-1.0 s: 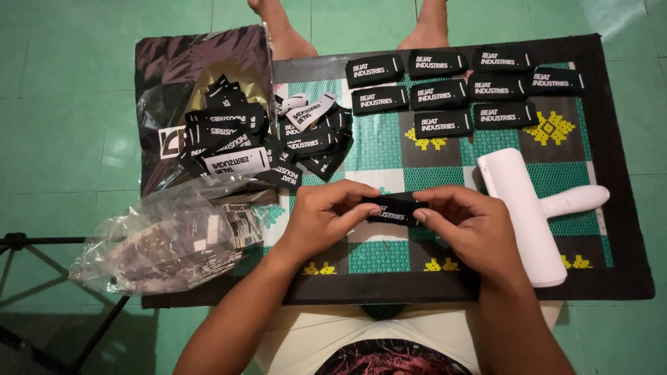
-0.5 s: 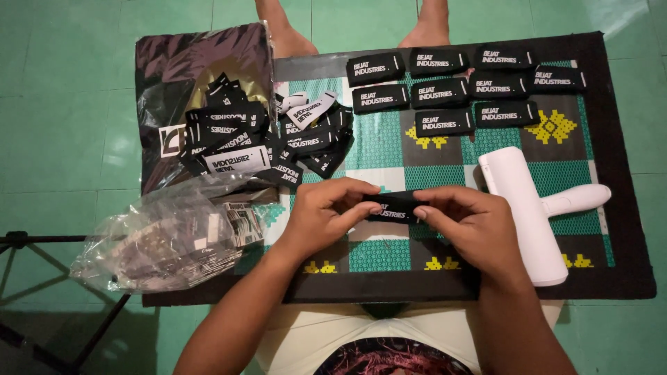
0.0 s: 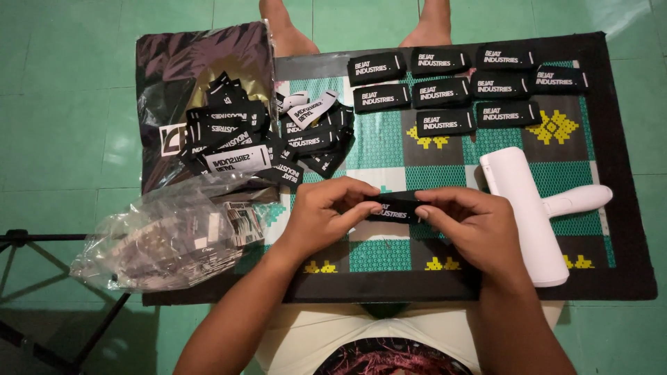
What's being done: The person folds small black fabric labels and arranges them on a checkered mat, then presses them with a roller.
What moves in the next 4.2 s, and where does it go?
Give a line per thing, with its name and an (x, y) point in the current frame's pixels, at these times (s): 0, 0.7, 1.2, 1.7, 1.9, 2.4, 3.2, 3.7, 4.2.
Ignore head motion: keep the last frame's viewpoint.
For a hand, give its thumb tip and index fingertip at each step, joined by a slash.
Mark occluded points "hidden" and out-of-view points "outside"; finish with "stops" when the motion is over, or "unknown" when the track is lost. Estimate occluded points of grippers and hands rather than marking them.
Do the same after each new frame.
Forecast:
left hand: (379, 204)/(378, 189) (375, 201)/(379, 192) (373, 199)/(379, 193) (371, 196)/(377, 189) (373, 197)/(378, 190) (374, 200)/(379, 193) (380, 220)/(376, 204) stops
right hand: (422, 210)/(418, 193) (424, 203)/(420, 190) (425, 203)/(419, 191) (421, 216)/(420, 193) (423, 212)/(418, 196) (423, 207)/(415, 193) (420, 207)/(411, 194) (424, 217)/(416, 207) (421, 223)/(412, 208)

